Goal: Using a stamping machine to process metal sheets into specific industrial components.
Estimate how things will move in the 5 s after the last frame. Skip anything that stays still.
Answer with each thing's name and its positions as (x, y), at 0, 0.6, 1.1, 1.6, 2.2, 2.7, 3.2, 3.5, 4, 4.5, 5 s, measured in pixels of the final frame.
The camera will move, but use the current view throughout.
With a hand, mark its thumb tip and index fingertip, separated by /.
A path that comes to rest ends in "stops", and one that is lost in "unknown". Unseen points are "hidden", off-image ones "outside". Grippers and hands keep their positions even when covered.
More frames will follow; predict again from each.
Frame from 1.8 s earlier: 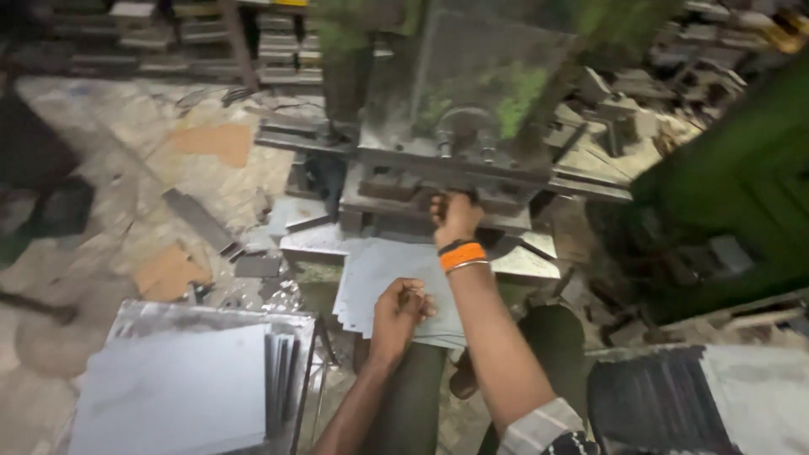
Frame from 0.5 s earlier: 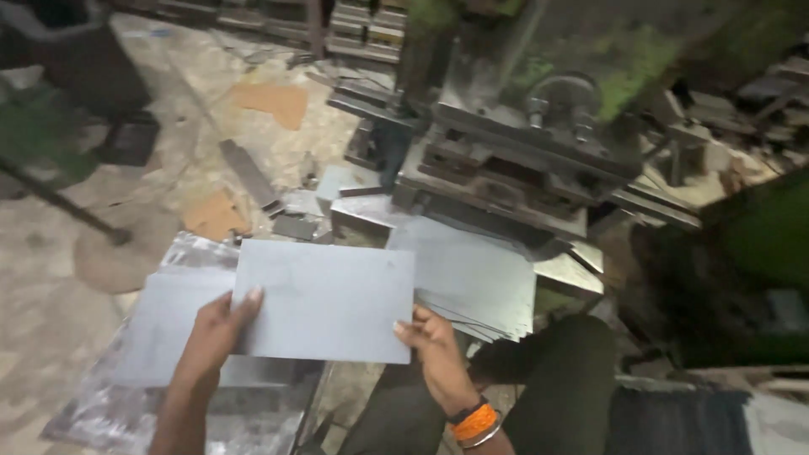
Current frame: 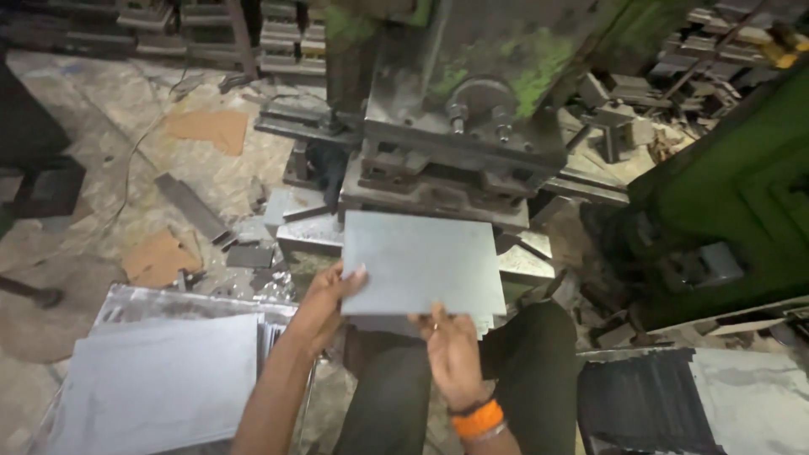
grey metal sheet: (421, 264) (418, 216) (436, 200) (436, 178) (443, 172) (440, 174) (438, 172) (436, 186) (442, 191) (410, 284) (410, 284)
grey metal sheet: (164, 387) (164, 387) (164, 387) (164, 387) (164, 387) (164, 387) (164, 387) (164, 387) (164, 387) (164, 387) (233, 342)
left hand: (363, 279)/(369, 261) (350, 257)/(384, 260) (359, 264)/(383, 263) (369, 272)/(385, 264) (372, 268)/(384, 262) (373, 269)/(383, 263) (385, 272)/(387, 269) (390, 273)/(395, 271) (370, 261)/(373, 263) (170, 271)/(159, 260) (205, 317)/(150, 296)
right hand: (443, 312)/(449, 321) (447, 240)/(456, 248) (442, 221)/(444, 223) (444, 187)/(440, 186) (439, 185)/(434, 197) (439, 189)/(430, 196) (435, 187)/(428, 197) (437, 187)/(428, 197) (455, 210)/(445, 213) (349, 318)/(346, 329) (306, 354)/(299, 343)

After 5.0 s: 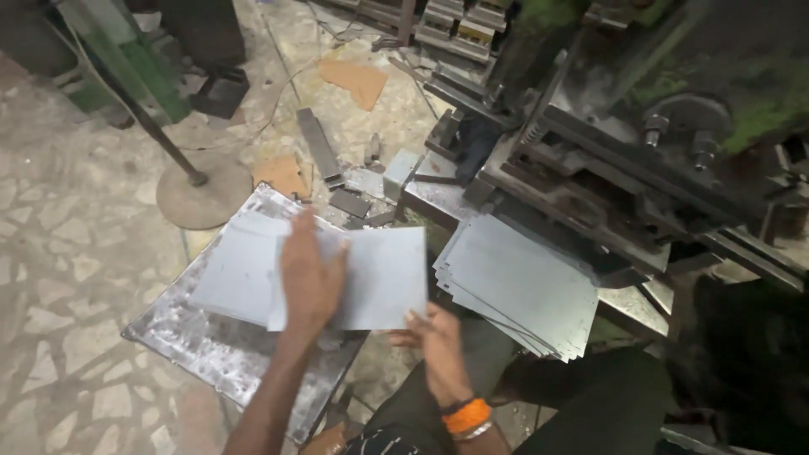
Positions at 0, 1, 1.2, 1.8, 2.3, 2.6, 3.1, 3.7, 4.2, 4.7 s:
grey metal sheet: (350, 278) (587, 208) (592, 208) (601, 207) (601, 202) (590, 205) (606, 236) (524, 290) stops
grey metal sheet: (243, 272) (243, 272) (243, 272) (243, 272) (243, 272) (243, 272) (243, 272) (243, 272) (321, 279) (381, 267)
left hand: (343, 248)/(310, 213) (496, 271)/(504, 272) (502, 285)/(509, 282) (505, 286)/(513, 280) (503, 284)/(510, 277) (501, 282)/(509, 275) (462, 249)/(466, 244) (290, 182)/(270, 159) (351, 267)/(317, 238) (313, 251)/(283, 235)
right hand: (407, 315)/(402, 304) (573, 214)/(565, 214) (577, 220)/(572, 214) (582, 218)/(570, 221) (581, 212)/(568, 217) (578, 206)/(565, 210) (587, 268)/(580, 279) (428, 306)/(420, 312) (372, 329)/(365, 321) (440, 312)/(434, 302)

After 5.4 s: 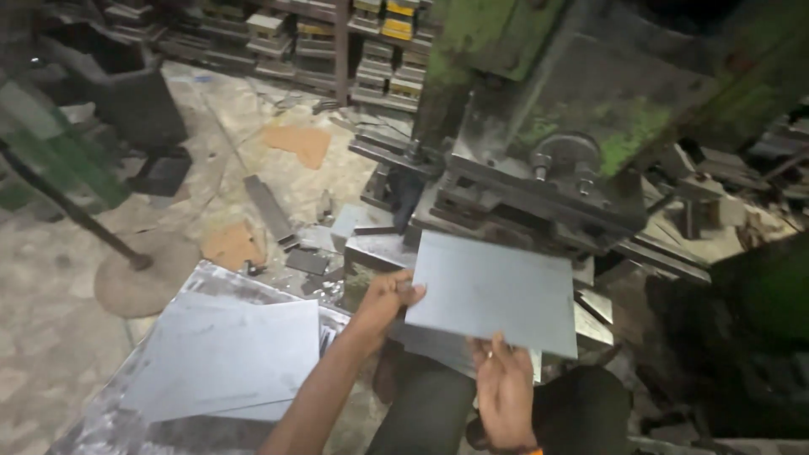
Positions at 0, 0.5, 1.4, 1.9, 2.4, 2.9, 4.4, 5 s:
grey metal sheet: (493, 293) (510, 226) (533, 221) (532, 217) (525, 227) (520, 247) (465, 318) (465, 318)
grey metal sheet: (234, 360) (234, 360) (234, 360) (234, 360) (234, 360) (234, 360) (361, 308) (491, 303)
left hand: (420, 292)/(427, 281) (429, 266)/(447, 275) (482, 320)/(488, 322) (480, 319)/(489, 319) (477, 319)/(487, 320) (430, 284)/(437, 283) (268, 302)/(247, 297) (421, 299)/(426, 297)
right hand: (503, 342)/(493, 346) (505, 243)/(501, 249) (522, 236)/(510, 244) (521, 237)/(509, 244) (518, 239)/(507, 244) (519, 276)/(510, 285) (418, 335)/(414, 325) (503, 348)/(494, 340)

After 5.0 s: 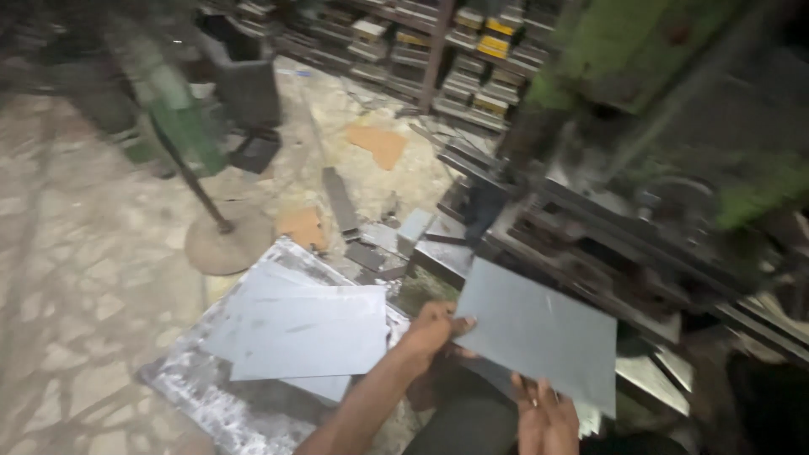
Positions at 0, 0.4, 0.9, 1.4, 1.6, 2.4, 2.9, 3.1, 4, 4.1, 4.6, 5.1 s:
grey metal sheet: (536, 335) (557, 287) (568, 256) (574, 250) (575, 247) (587, 247) (585, 244) (582, 246) (546, 315) (521, 326) stops
grey metal sheet: (310, 331) (310, 331) (310, 331) (310, 331) (310, 331) (310, 331) (310, 331) (310, 331) (310, 331) (310, 331) (296, 320) (390, 298)
left hand: (470, 318)/(475, 317) (496, 277)/(503, 279) (484, 285)/(500, 298) (521, 333)/(527, 336) (521, 332)/(530, 336) (525, 333)/(535, 334) (524, 330)/(534, 333) (524, 331)/(533, 333) (424, 246)/(428, 248) (388, 230)/(390, 225) (322, 306)/(294, 267) (325, 298)/(305, 281)
right hand: (547, 386)/(538, 375) (566, 332)/(565, 341) (568, 270)/(559, 275) (574, 261)/(570, 261) (575, 260)/(561, 260) (574, 257)/(564, 266) (570, 260)/(560, 264) (572, 259)/(559, 263) (531, 360)/(519, 376) (513, 368)/(501, 388) (378, 362)/(387, 346) (463, 350)/(460, 338)

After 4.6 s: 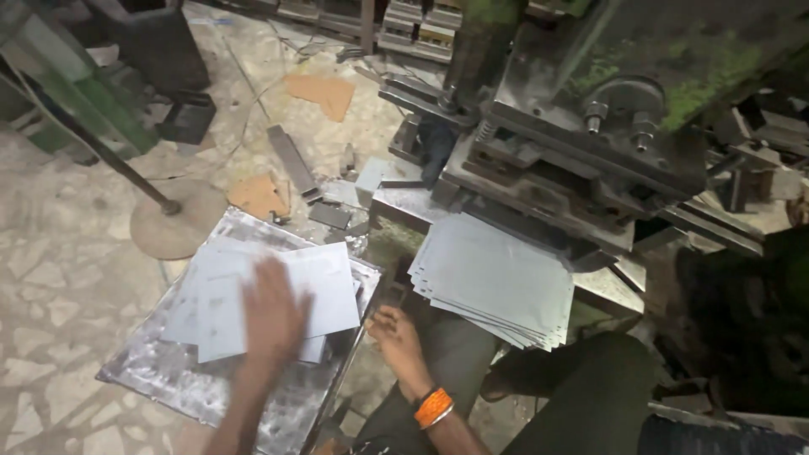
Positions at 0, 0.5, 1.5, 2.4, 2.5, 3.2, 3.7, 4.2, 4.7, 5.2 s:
grey metal sheet: (278, 301) (375, 264) (543, 214) (561, 180) (567, 180) (564, 186) (555, 194) (507, 272) stops
grey metal sheet: (190, 301) (190, 301) (190, 301) (190, 301) (190, 301) (190, 301) (190, 301) (190, 301) (289, 318) (421, 258)
left hand: (304, 282)/(267, 246) (306, 274)/(282, 259) (448, 240)/(468, 249) (485, 276)/(494, 275) (484, 278)/(494, 277) (485, 279)/(494, 278) (476, 271)/(484, 271) (255, 190)/(249, 178) (346, 291)/(311, 261) (385, 268)/(390, 259)
right hand: (370, 329)/(377, 311) (453, 306)/(450, 294) (535, 240)/(533, 241) (546, 192)/(532, 201) (546, 196)/(534, 206) (543, 198)/(532, 207) (543, 215)/(538, 219) (468, 308)/(463, 333) (363, 349)/(353, 332) (496, 312)/(486, 319)

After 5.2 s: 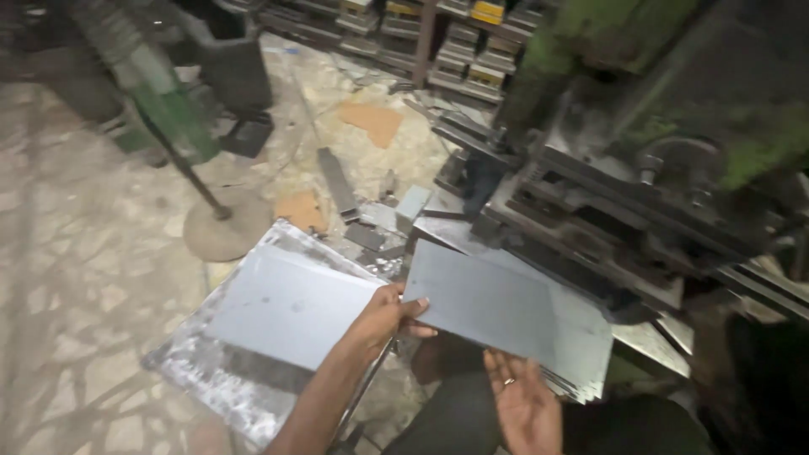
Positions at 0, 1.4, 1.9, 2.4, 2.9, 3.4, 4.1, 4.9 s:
grey metal sheet: (480, 301) (585, 238) (586, 237) (595, 234) (598, 233) (579, 246) (521, 311) (521, 311)
left hand: (422, 302)/(427, 293) (507, 317)/(514, 317) (510, 322)/(517, 321) (513, 323)/(521, 323) (513, 324)/(522, 324) (512, 323)/(519, 323) (291, 220)/(290, 212) (298, 267)/(270, 246)
right hand: (531, 361)/(519, 367) (579, 251)/(565, 247) (585, 245)/(575, 252) (584, 250)/(574, 256) (584, 250)/(570, 258) (581, 253)/(581, 252) (486, 342)/(476, 362) (370, 343)/(378, 329)

